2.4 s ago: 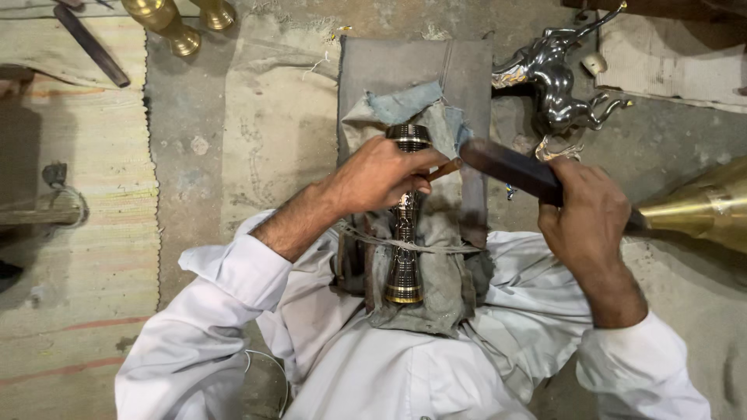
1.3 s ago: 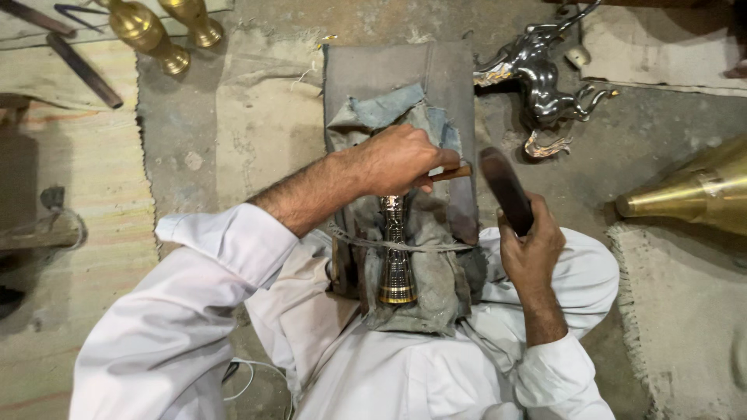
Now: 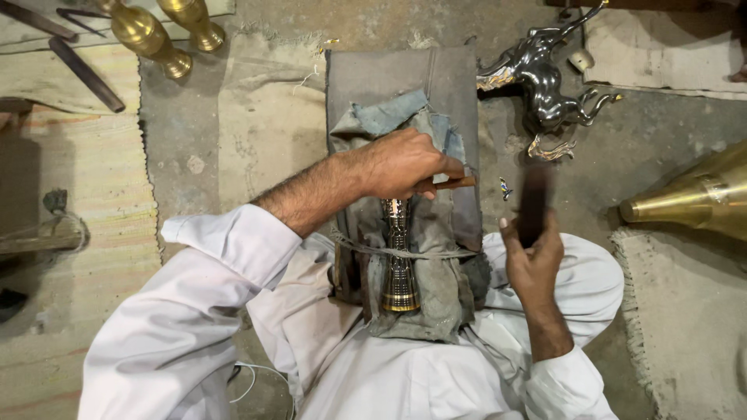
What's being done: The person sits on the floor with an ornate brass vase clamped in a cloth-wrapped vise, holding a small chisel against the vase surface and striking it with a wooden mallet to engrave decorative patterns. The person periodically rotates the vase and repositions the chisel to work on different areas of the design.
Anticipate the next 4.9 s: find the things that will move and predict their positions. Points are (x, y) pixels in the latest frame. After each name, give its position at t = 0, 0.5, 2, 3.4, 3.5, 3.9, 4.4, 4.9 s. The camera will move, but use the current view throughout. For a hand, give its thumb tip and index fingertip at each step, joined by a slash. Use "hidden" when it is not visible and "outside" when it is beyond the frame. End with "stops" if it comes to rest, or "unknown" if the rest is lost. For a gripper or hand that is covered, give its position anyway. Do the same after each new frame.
dark wooden mallet stick: (533, 208) (568, 214) (520, 172) (536, 183) (533, 188) (513, 169) (546, 149) (537, 155)
small brown chisel: (448, 184) (446, 186) (437, 160) (432, 167) (427, 151) (438, 152) stops
left hand: (429, 198)/(456, 176) (430, 198)/(454, 177) (430, 177)/(436, 151) (423, 188)/(430, 161) (423, 167)/(435, 137) (432, 171)/(438, 142) stops
right hand: (505, 219)/(523, 211) (528, 213)/(549, 201) (516, 186)/(526, 155) (533, 197)/(531, 165) (525, 202)/(530, 171) (496, 191)/(510, 173) (523, 167)/(538, 146) (517, 175)/(534, 149)

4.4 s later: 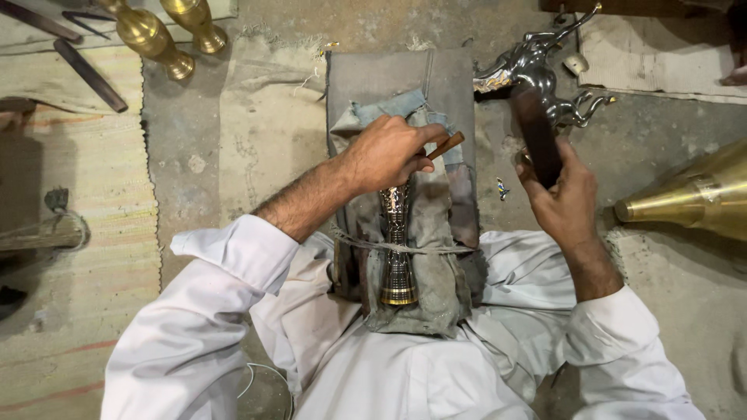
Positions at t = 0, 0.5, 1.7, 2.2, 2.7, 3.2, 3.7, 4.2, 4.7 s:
dark wooden mallet stick: (542, 149) (533, 156) (527, 170) (508, 172) (531, 130) (526, 146) (525, 144) (537, 149) (516, 191)
small brown chisel: (439, 150) (439, 151) (435, 155) (425, 139) (429, 138) (430, 141) (432, 141) (429, 144) (422, 219)
left hand: (430, 168)/(436, 141) (433, 167)/(441, 142) (426, 175)/(438, 144) (422, 157)/(429, 124) (427, 157)/(430, 125) (428, 158)/(431, 128) (428, 159)/(435, 129) (425, 163)/(433, 132) (431, 234)/(432, 216)
right hand: (519, 166)/(534, 147) (514, 175)/(530, 150) (528, 180)/(531, 158) (492, 201)/(498, 183) (527, 153)/(538, 126) (519, 154)/(524, 135) (518, 158)/(526, 136) (533, 159)/(538, 137) (486, 195)/(493, 187)

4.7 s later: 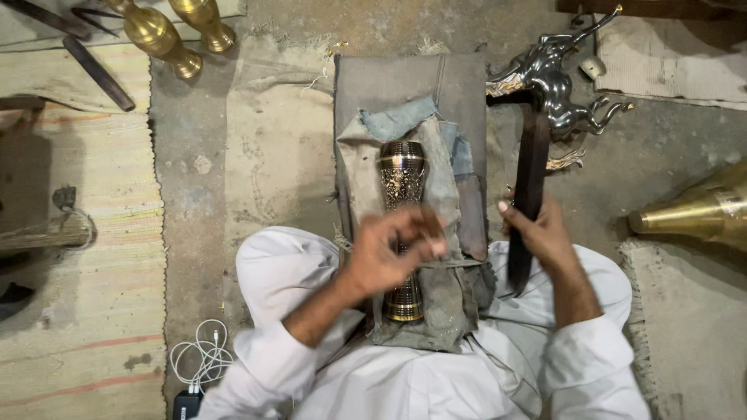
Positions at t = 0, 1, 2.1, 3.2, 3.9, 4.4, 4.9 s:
dark wooden mallet stick: (526, 198) (473, 231) (429, 126) (492, 145) (544, 129) (549, 122) (536, 123)
small brown chisel: (430, 228) (449, 265) (435, 259) (405, 174) (410, 174) stops
left hand: (438, 243)/(440, 225) (452, 280)/(451, 254) (444, 268)/(439, 249) (419, 190)/(406, 161) (418, 192)/(407, 170) (418, 192)/(409, 163) (420, 193)/(409, 163)
right hand: (496, 202)/(502, 194) (452, 231)/(456, 224) (401, 153)/(429, 131) (474, 175)/(471, 149) (534, 144)/(522, 116) (539, 132)/(530, 104) (525, 135)/(528, 108)

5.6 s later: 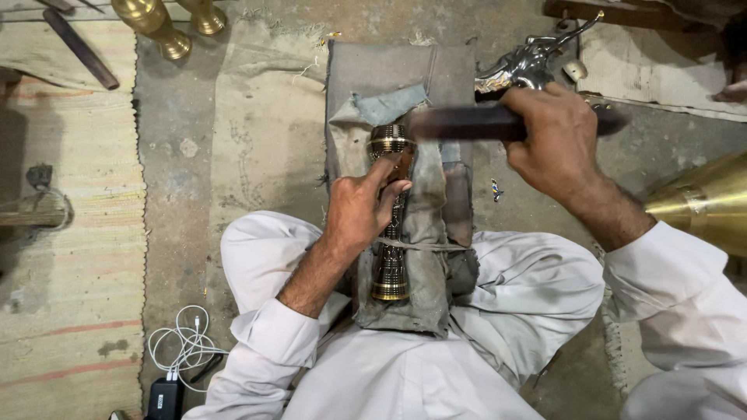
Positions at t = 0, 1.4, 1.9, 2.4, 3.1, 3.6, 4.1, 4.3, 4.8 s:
dark wooden mallet stick: (519, 123) (519, 121) (510, 159) (500, 169) (522, 134) (540, 106) (525, 123) (520, 109) (531, 124)
small brown chisel: (400, 167) (402, 170) (352, 151) (397, 170) stops
left hand: (406, 184)/(396, 157) (408, 185)/(401, 157) (365, 164)/(356, 139) (397, 186)/(401, 156) stops
right hand: (513, 129)/(509, 110) (516, 144)/(515, 116) (493, 185)/(501, 152) (481, 196)/(484, 176) (518, 153)/(522, 132) (516, 134)/(542, 120) (518, 151)/(515, 117) (509, 135)/(522, 106) (513, 146)/(516, 117)

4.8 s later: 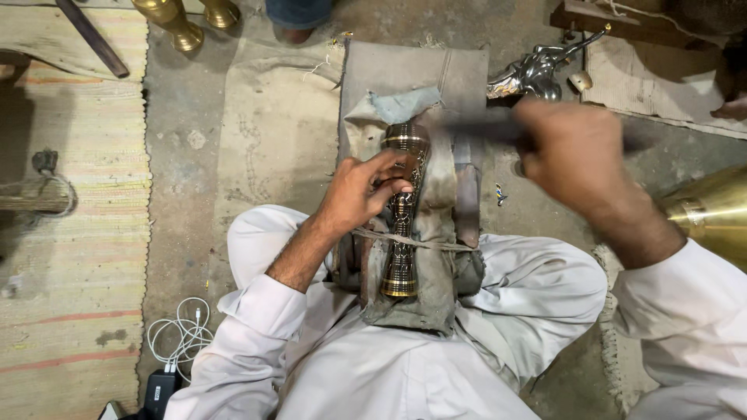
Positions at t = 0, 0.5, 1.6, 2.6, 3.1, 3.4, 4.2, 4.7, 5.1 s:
dark wooden mallet stick: (539, 131) (421, 112) (528, 153) (540, 121) (548, 148) (554, 153) (532, 134) (552, 117) (546, 148)
small brown chisel: (406, 169) (364, 159) (413, 169) stops
left hand: (407, 187)/(405, 157) (376, 173)/(368, 150) (410, 185)/(412, 157) (414, 185)/(413, 154) (406, 182)/(418, 153) (414, 183)/(417, 153) stops
right hand: (520, 151)/(525, 123) (400, 140)/(428, 130) (508, 154)/(516, 131) (530, 156)/(532, 127) (527, 154)/(535, 129) (537, 169)/(533, 142) (520, 149)/(534, 125) (527, 146)/(544, 123) (535, 157)/(540, 128)

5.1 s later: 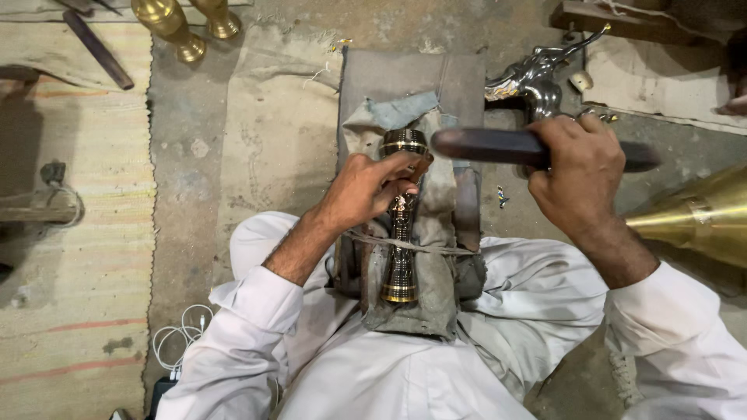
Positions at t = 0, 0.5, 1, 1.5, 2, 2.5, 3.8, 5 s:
dark wooden mallet stick: (545, 149) (533, 148) (541, 148) (559, 153) (545, 176) (511, 191) (493, 132) (468, 131)
small brown chisel: (418, 170) (420, 173) (423, 175) (423, 178) (423, 180) (395, 157) (413, 154) (413, 160)
left hand: (416, 189)/(419, 155) (416, 191)/(422, 160) (413, 191)/(428, 160) (398, 190)/(427, 165) (396, 189)/(425, 167) (406, 173)/(397, 146) (416, 171)/(403, 152) (414, 177)/(406, 157)
right hand: (534, 159)/(539, 130) (522, 153)/(536, 132) (528, 159)/(540, 135) (535, 166)/(550, 141) (542, 185)/(539, 155) (502, 190)/(491, 180) (493, 142)/(493, 111) (468, 138)/(470, 113)

